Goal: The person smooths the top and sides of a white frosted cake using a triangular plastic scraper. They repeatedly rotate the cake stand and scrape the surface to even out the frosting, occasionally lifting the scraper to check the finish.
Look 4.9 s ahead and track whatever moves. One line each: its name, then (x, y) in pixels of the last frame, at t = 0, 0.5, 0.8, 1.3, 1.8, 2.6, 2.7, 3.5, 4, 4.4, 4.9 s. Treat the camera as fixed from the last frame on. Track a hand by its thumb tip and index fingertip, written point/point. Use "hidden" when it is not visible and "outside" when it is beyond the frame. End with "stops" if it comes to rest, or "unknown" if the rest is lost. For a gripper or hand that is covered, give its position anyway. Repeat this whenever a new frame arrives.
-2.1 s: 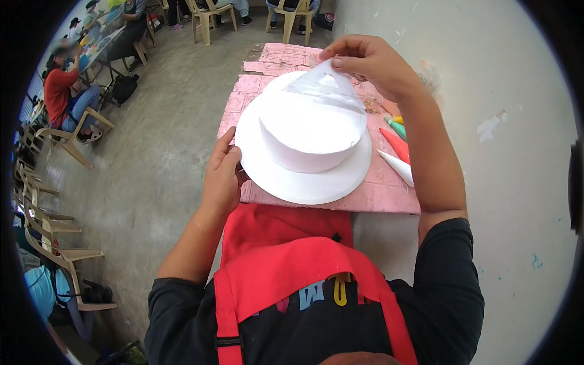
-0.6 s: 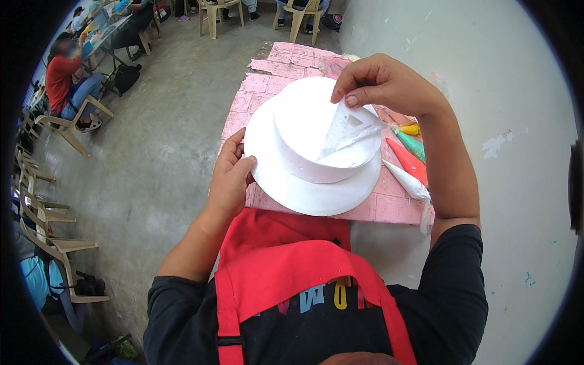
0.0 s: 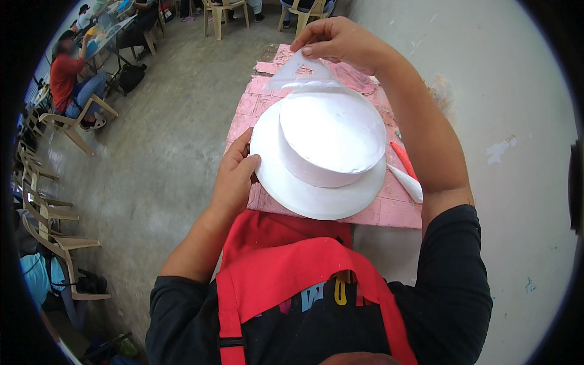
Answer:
clear triangular plastic scraper: (301, 73) (356, 136) (324, 102) (352, 85) (345, 101) (366, 142) (360, 128) (364, 143) (353, 85) (365, 137) (369, 98)
left hand: (259, 160)/(259, 131) (256, 143)/(257, 125) (256, 144)/(258, 126) (255, 141)/(253, 123) (261, 154)/(257, 127) stops
right hand: (304, 54)/(296, 50) (360, 113)/(349, 104) (328, 80)/(318, 75) (360, 65)/(353, 60) (349, 81)/(339, 74) (376, 118)/(369, 111) (370, 108)/(365, 100) (375, 118)/(367, 110) (361, 69)/(357, 62) (380, 116)/(372, 107) (380, 82)/(375, 76)

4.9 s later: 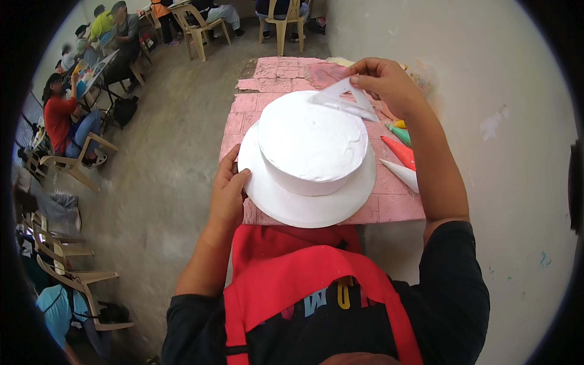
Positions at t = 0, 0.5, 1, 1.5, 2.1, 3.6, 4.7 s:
clear triangular plastic scraper: (345, 98) (353, 154) (374, 102) (359, 143) (365, 124) (365, 128) (363, 93)
right hand: (352, 80)/(347, 74) (364, 130)/(356, 120) (386, 90)/(381, 85) (370, 122)/(364, 114) (378, 104)/(372, 97) (377, 110)/(371, 105) (372, 80)/(368, 77)

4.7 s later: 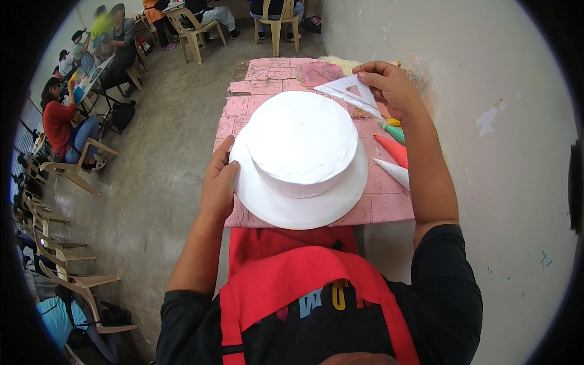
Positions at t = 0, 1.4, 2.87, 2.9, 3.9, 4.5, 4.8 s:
clear triangular plastic scraper: (351, 91) (356, 142) (336, 128) (336, 123) (427, 92) (363, 140) (327, 153)
white frosted cake on round stand: (301, 156) (297, 156) (305, 156) (306, 156) (308, 148) (316, 159) (316, 159)
left hand: (236, 165)/(232, 139) (235, 176)/(233, 148) (241, 174)/(236, 150) (242, 175)/(236, 150) (242, 159)/(238, 138) (315, 211)/(317, 175) (309, 208)/(319, 184)
right hand: (361, 78)/(357, 75) (365, 118)/(359, 113) (340, 105)/(336, 99) (340, 102)/(336, 95) (449, 108)/(443, 90) (376, 176)/(377, 165) (350, 197)/(347, 182)

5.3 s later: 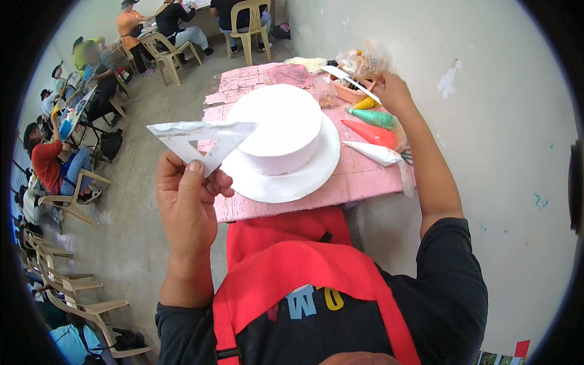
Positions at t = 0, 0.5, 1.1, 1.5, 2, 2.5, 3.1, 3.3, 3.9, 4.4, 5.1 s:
clear triangular plastic scraper: (203, 143) (221, 127) (238, 100) (240, 100) (243, 105) (252, 128) (253, 108) (244, 109) (244, 113) (260, 136) (233, 153)
white plastic spatula: (347, 79) (336, 72) (243, 124) (229, 128) (218, 117) (185, 78) (248, 68) (272, 120) (272, 125) (257, 112) (248, 35)
left hand: (195, 163)/(195, 153) (205, 134)/(206, 133) (221, 105)/(222, 105) (222, 105)/(225, 102) (223, 114)/(231, 111) (228, 122)/(233, 117) (232, 131)/(236, 115) (232, 135)/(234, 122) (232, 138)/(234, 132) (235, 148)/(238, 142) (207, 156)/(208, 150)
right hand: (376, 83)/(376, 77) (365, 88)/(360, 81) (373, 137)/(352, 119) (364, 135)/(343, 119) (363, 128)/(341, 108) (361, 103)/(343, 79) (382, 130)/(368, 103) (392, 150)/(373, 124) (389, 149)/(368, 126) (381, 138)/(361, 116) (385, 105)/(371, 99)

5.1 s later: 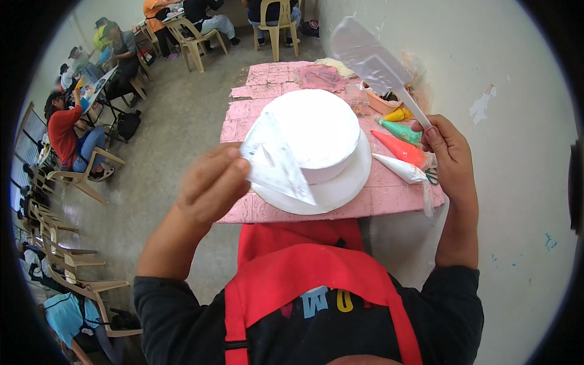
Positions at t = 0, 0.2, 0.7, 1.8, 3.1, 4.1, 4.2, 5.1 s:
clear triangular plastic scraper: (272, 162) (219, 141) (195, 142) (193, 149) (195, 153) (223, 164) (254, 173) (295, 161)
white plastic spatula: (377, 64) (367, 92) (351, 143) (337, 141) (327, 129) (333, 103) (331, 101) (316, 126)
left hand: (241, 160)/(245, 157) (201, 155)/(193, 152) (187, 163)/(184, 160) (183, 167)/(182, 165) (185, 170)/(182, 167) (207, 178)/(197, 174) (226, 183)/(224, 179) (274, 172)/(268, 164)
right hand: (428, 129)/(414, 120) (423, 144)/(411, 138) (411, 170)/(402, 159) (401, 160)/(394, 144) (396, 144)/(390, 128) (406, 131)/(396, 126) (408, 133)/(398, 128) (393, 161)/(382, 146)

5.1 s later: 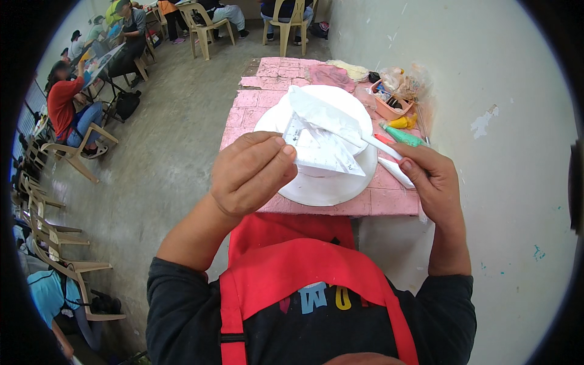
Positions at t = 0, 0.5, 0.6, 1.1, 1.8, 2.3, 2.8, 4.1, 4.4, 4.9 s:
clear triangular plastic scraper: (317, 149) (304, 138) (299, 136) (290, 133) (308, 174) (263, 190) (259, 186) (249, 169) (262, 164) (312, 181)
white plastic spatula: (334, 120) (350, 129) (366, 125) (360, 166) (346, 129) (347, 132) (344, 131) (360, 108) (380, 110) (390, 93)
left hand: (293, 158)/(291, 148) (282, 152)/(281, 143) (278, 150)/(276, 141) (266, 151)/(272, 149) (267, 167)/(276, 175) (241, 198)/(240, 194) (241, 198)/(239, 193) (236, 173)/(232, 172) (242, 168)/(242, 165) (284, 179)/(289, 171)
right hand: (403, 161)/(394, 147) (420, 163)/(412, 150) (430, 161)/(425, 145) (437, 181)/(438, 161) (428, 156)/(427, 137) (419, 140)/(412, 130) (415, 135)/(407, 126) (419, 172)/(415, 160) (421, 183)/(420, 173) (409, 177)/(408, 164)

